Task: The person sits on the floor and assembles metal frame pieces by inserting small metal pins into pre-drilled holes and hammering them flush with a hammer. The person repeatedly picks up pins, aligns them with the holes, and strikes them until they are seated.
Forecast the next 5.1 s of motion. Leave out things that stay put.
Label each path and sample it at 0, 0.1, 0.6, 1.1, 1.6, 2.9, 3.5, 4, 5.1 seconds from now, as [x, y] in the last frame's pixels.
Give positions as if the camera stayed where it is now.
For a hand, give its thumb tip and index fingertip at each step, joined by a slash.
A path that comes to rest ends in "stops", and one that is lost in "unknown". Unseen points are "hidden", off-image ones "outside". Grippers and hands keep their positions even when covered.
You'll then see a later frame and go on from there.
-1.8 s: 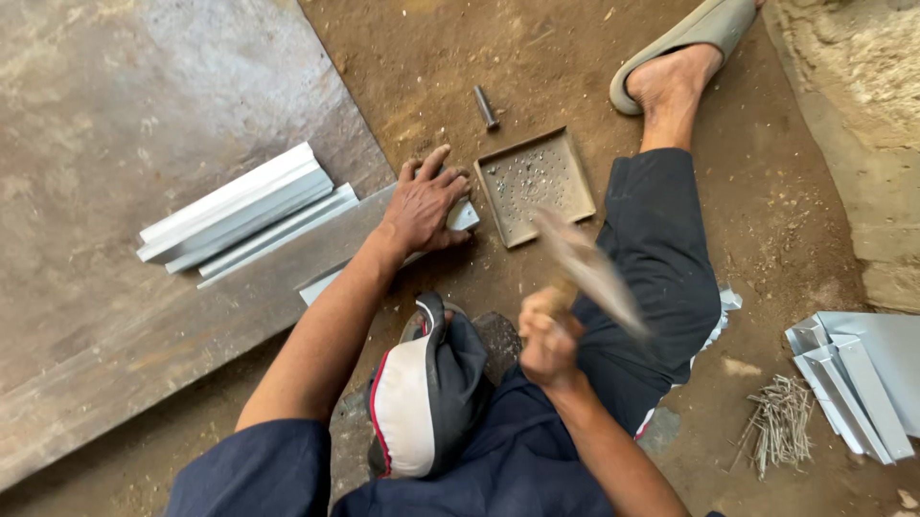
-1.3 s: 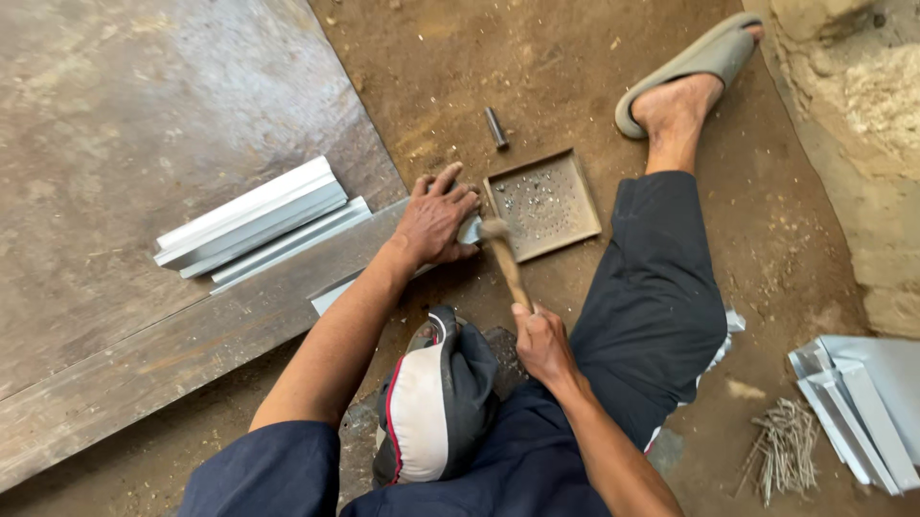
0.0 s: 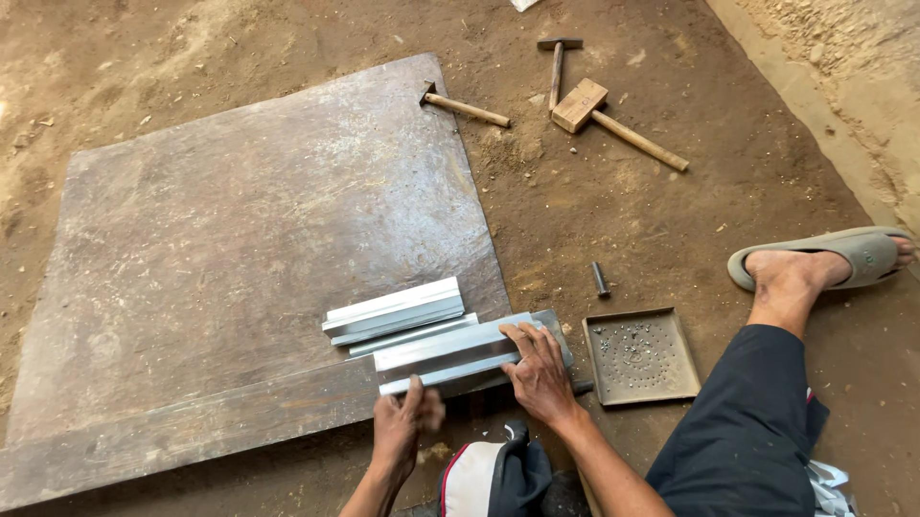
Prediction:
folded sheet-metal channel: [457, 355] [461, 370] [479, 362] [464, 368] [470, 379] [466, 364] [466, 364] [466, 364] [502, 355]
small folded metal corner piece: hidden hidden hidden hidden outside [592, 414] [581, 407] [597, 403] [583, 350]
left hand: [421, 382]/[434, 402] [441, 430]/[440, 444] [463, 381]/[480, 352] [497, 336]/[491, 311] [492, 350]/[487, 350] [593, 427]/[602, 414] [598, 416]/[604, 420] [589, 400]/[590, 410] [546, 363]/[541, 336]
right hand: [504, 364]/[504, 353] [506, 373]/[508, 375] [543, 383]/[554, 346] outside outside [585, 432]/[599, 396] [579, 427]/[580, 398] [590, 412]/[597, 383] [573, 365]/[570, 335]

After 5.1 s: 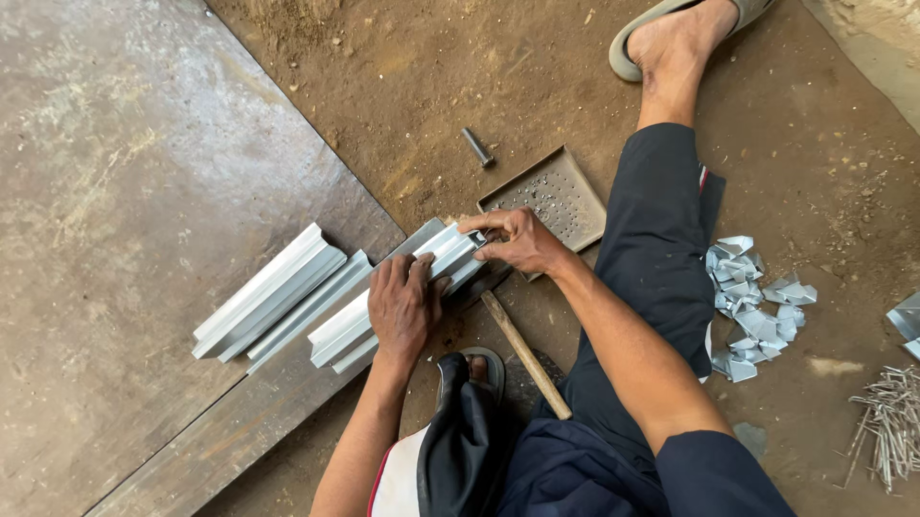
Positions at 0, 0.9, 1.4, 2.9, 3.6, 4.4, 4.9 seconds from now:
wooden-handled metal hammer: [510, 333] [510, 333] [510, 333] [522, 252] [500, 342] stops
folded sheet-metal channel: [395, 299] [395, 300] [395, 300] [380, 296] [380, 295] [378, 284] [369, 264]
small folded metal corner piece: [482, 237] [483, 239] [472, 263] hidden hidden hidden hidden
left hand: [447, 278]/[428, 253] [447, 275]/[432, 253] [451, 276]/[436, 252] [463, 242]/[457, 208] [461, 251]/[458, 226] [448, 218]/[451, 212] [424, 190]/[436, 202]
right hand: [478, 259]/[461, 227] [478, 260]/[464, 230] [466, 271]/[466, 238] [537, 297]/[555, 325] [543, 232]/[541, 236] [511, 262]/[512, 255] [452, 242]/[447, 238]

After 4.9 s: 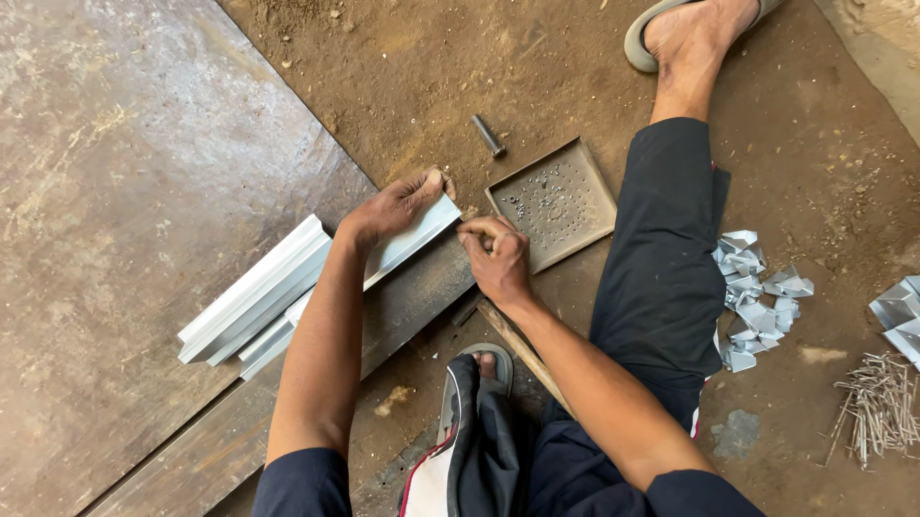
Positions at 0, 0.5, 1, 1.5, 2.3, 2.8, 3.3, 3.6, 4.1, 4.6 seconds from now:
wooden-handled metal hammer: [506, 336] [506, 336] [503, 326] [509, 258] [504, 244] [512, 256] [563, 217] [479, 262] [572, 306] [593, 280]
folded sheet-metal channel: [382, 258] [394, 267] [391, 266] [391, 266] [391, 266] [389, 264] [390, 264] [389, 266] [373, 272] [438, 327]
left hand: [441, 181]/[450, 193] [459, 197]/[465, 206] [457, 196]/[467, 209] [458, 195]/[465, 196] [457, 198]/[463, 194] [452, 192]/[458, 186] [448, 189]/[448, 183] [447, 188]/[452, 184] [444, 250]/[435, 207] [479, 297]/[494, 264]
right hand: [468, 236]/[463, 232] [475, 237]/[476, 224] [506, 361]/[526, 356] [529, 303]/[527, 305] [527, 301]/[530, 318] [547, 308]/[528, 347] [577, 287]/[572, 322] [506, 298]/[511, 301] [566, 342]/[580, 363] [567, 303]/[588, 319]

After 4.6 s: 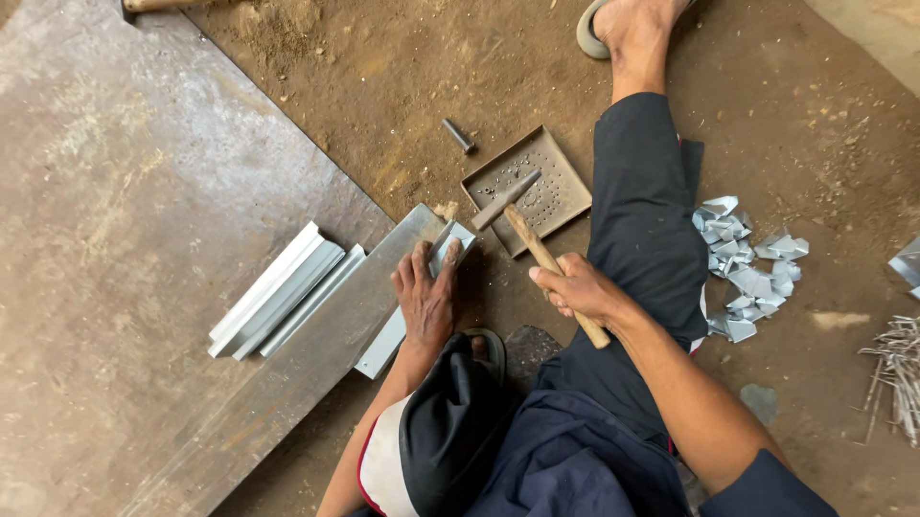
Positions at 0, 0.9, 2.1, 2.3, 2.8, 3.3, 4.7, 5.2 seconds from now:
wooden-handled metal hammer: [530, 240] [507, 316] [504, 317] [504, 317] [504, 317] [504, 317] [504, 317] [492, 320]
folded sheet-metal channel: [410, 302] [414, 307] [410, 305] [410, 306] [410, 303] [423, 317] [421, 289] [418, 294]
left hand: [447, 274]/[454, 241] [452, 280]/[456, 247] [446, 281]/[453, 244] [447, 280]/[454, 243] [446, 280]/[453, 243] [467, 301]/[482, 270] [468, 270]/[455, 222] [466, 268]/[449, 217]
right hand: [531, 273]/[554, 287] [504, 340]/[527, 345] [509, 220]/[503, 229] [498, 227]/[491, 226] [488, 231]/[482, 230] [469, 239]/[464, 237] [456, 236]/[455, 217] [526, 345]/[549, 337]

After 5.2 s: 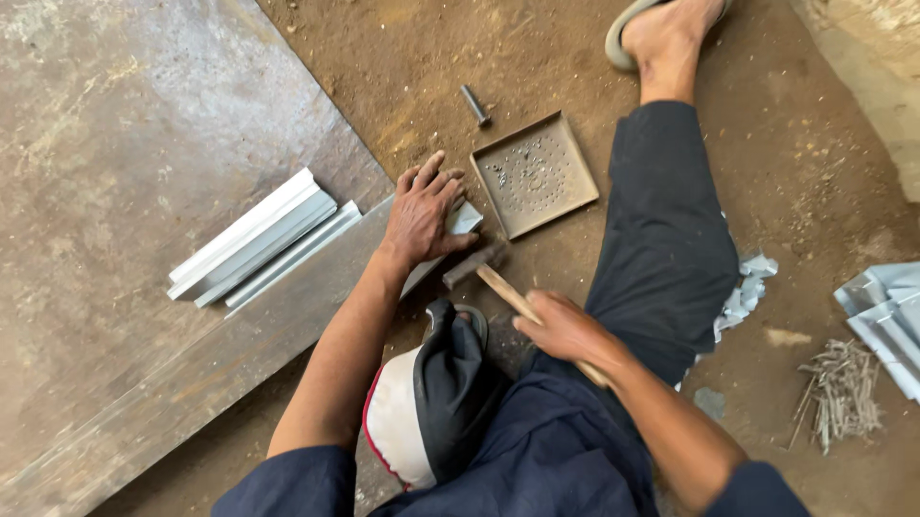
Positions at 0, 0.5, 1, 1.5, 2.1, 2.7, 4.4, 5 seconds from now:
wooden-handled metal hammer: [503, 290] [499, 245] [513, 259] [564, 239] [504, 247] [538, 228] [495, 299] [495, 299]
folded sheet-metal channel: [417, 258] [411, 265] [410, 262] [414, 255] [410, 260] [408, 264] outside outside
right hand: [518, 324]/[540, 320] [533, 281]/[537, 298] [534, 288]/[531, 287] [559, 292]/[547, 308] [523, 282]/[524, 300] [543, 286]/[541, 290] [750, 317]/[756, 312] outside

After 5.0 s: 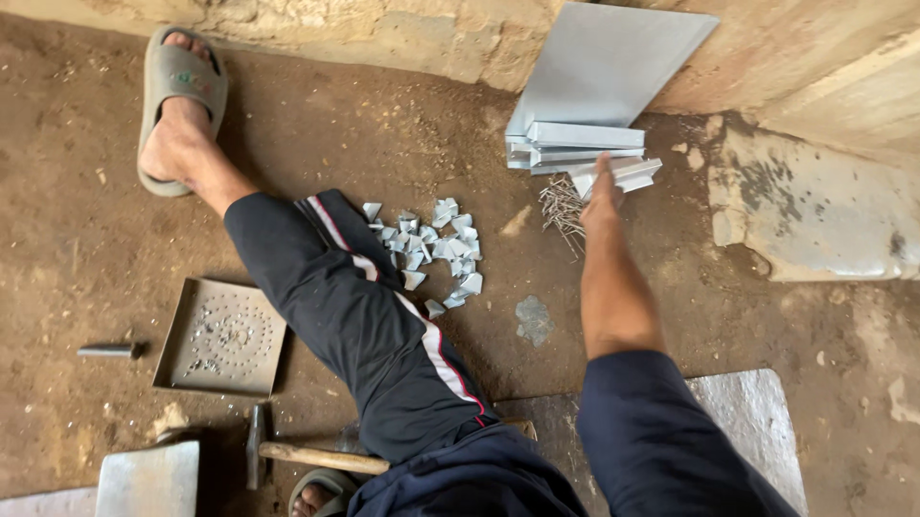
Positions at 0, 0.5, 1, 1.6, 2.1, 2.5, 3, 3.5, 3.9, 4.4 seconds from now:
folded sheet-metal channel: [615, 177] [478, 254] stops
small folded metal corner piece: hidden hidden hidden hidden [411, 279] [388, 304] [217, 474] [216, 483] [212, 487] [223, 460]
right hand: [598, 149]/[605, 181] [303, 339]/[295, 330] [279, 393]/[281, 391] [310, 347]/[310, 351] [425, 283]/[416, 281] [402, 307]/[396, 307] [228, 490]/[207, 451] [227, 505]/[199, 482] [230, 506]/[212, 499] [234, 466]/[206, 448]

